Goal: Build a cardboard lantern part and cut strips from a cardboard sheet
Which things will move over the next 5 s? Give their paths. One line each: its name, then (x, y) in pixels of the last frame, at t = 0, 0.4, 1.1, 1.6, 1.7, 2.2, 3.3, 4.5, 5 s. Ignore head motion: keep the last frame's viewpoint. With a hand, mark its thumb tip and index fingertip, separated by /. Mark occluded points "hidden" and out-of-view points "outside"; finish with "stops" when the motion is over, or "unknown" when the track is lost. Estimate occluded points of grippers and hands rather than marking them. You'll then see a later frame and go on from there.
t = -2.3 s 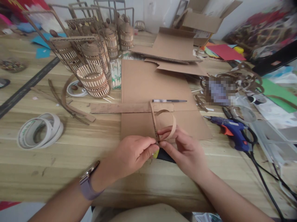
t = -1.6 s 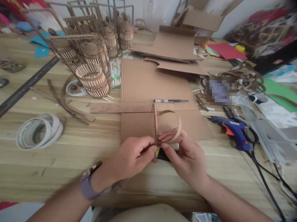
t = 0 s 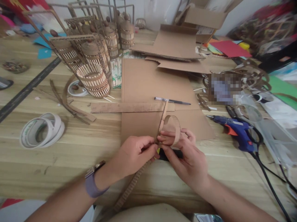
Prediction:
corrugated cardboard strip: (157, 142) (157, 141) (158, 142) (156, 142) (157, 142) (156, 140) (156, 142) (134, 146) (138, 148)
black and yellow utility knife: (164, 155) (164, 155) (164, 155) (164, 155) (164, 155) (164, 155) (164, 155) (165, 154) (169, 146)
left hand: (157, 146)/(159, 156) (160, 145)/(162, 148) (156, 148)/(159, 156) (157, 144)/(159, 152) (157, 144)/(160, 153) (159, 144)/(162, 149) (160, 145)/(161, 151) (144, 126)/(147, 131) (148, 131)/(152, 135)
right hand: (164, 144)/(161, 145) (164, 146)/(162, 147) (168, 142)/(163, 142) (162, 144)/(160, 146) (164, 144)/(161, 145) (163, 145)/(160, 145) (163, 145)/(162, 146) (160, 155)/(160, 150) (161, 146)/(155, 133)

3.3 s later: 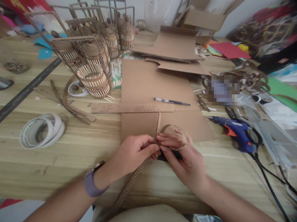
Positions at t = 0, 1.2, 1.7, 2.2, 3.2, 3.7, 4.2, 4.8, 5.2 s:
corrugated cardboard strip: (156, 142) (134, 147) (138, 149) (141, 149) (143, 149) (145, 149) (138, 151) (147, 162) (146, 165)
black and yellow utility knife: (164, 157) (165, 154) (168, 146) (166, 149) (171, 149) (173, 147) (167, 157) (175, 153) (175, 153)
left hand: (160, 145)/(160, 151) (143, 126)/(147, 131) (148, 131)/(152, 135) (149, 134)/(155, 137) (152, 135)/(158, 135) (153, 135)/(158, 135) (148, 130)/(149, 138) (159, 144)/(158, 152) (161, 148)/(159, 154)
right hand: (163, 145)/(162, 146) (159, 156)/(159, 151) (161, 147)/(155, 133) (159, 148)/(153, 136) (163, 148)/(154, 138) (165, 145)/(155, 141) (158, 155)/(155, 150) (163, 145)/(161, 145) (164, 146)/(162, 151)

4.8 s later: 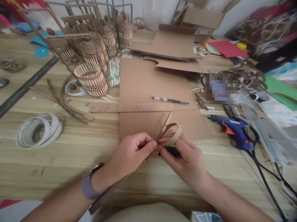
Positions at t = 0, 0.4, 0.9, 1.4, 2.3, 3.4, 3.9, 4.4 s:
corrugated cardboard strip: (145, 160) (144, 164) (144, 164) (143, 167) (146, 168) (127, 179) (138, 175) (138, 175)
left hand: (157, 142)/(156, 151) (159, 146)/(157, 153) (159, 147)/(157, 155) (159, 150)/(159, 155) (162, 150)/(161, 155) (157, 146)/(154, 157) (159, 149)/(156, 160) (157, 150)/(155, 162)
right hand: (161, 143)/(159, 144) (162, 144)/(160, 150) (164, 145)/(164, 153) (164, 143)/(165, 150) (161, 144)/(161, 147) (159, 143)/(160, 145) (162, 145)/(161, 150) (164, 145)/(164, 151)

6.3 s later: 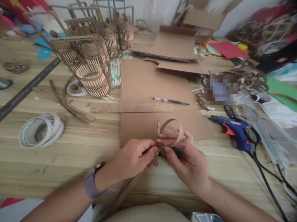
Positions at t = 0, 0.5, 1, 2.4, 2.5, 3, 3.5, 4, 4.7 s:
corrugated cardboard strip: (139, 175) (138, 173) (138, 174) (123, 180) (123, 180) (123, 183) (131, 182) (135, 180) (129, 183)
left hand: (158, 148)/(156, 162) (158, 145)/(158, 155) (158, 147)/(156, 160) (157, 145)/(152, 158) (157, 146)/(152, 158) (157, 147)/(153, 159) (159, 150)/(156, 162) (159, 150)/(155, 162) (158, 151)/(153, 162)
right hand: (164, 145)/(162, 148) (162, 146)/(161, 148) (167, 143)/(162, 143) (161, 145)/(163, 141) (161, 145)/(163, 141) (162, 146)/(163, 143) (166, 145)/(166, 145) (165, 145)/(166, 143) (162, 145)/(163, 139)

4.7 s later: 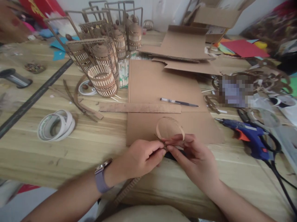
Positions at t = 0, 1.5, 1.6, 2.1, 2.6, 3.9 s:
left hand: (164, 152)/(159, 163) (167, 154)/(164, 167) (167, 154)/(165, 167) (168, 150)/(166, 159) (164, 149)/(164, 158) (165, 148)/(163, 159)
right hand: (168, 146)/(170, 141) (170, 150)/(172, 152) (171, 151)/(172, 152) (171, 149)/(172, 151) (169, 150)/(169, 145) (169, 149)/(169, 153)

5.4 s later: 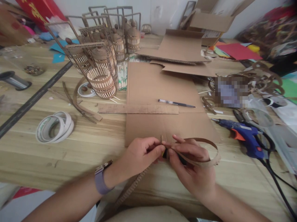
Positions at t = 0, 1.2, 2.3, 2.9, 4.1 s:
corrugated cardboard strip: (140, 177) (138, 177) (139, 178) (140, 177) (164, 149)
right hand: (170, 149)/(172, 151) (167, 150)/(168, 148) (170, 150)/(169, 150) (172, 150)/(171, 148) (178, 138)/(178, 142)

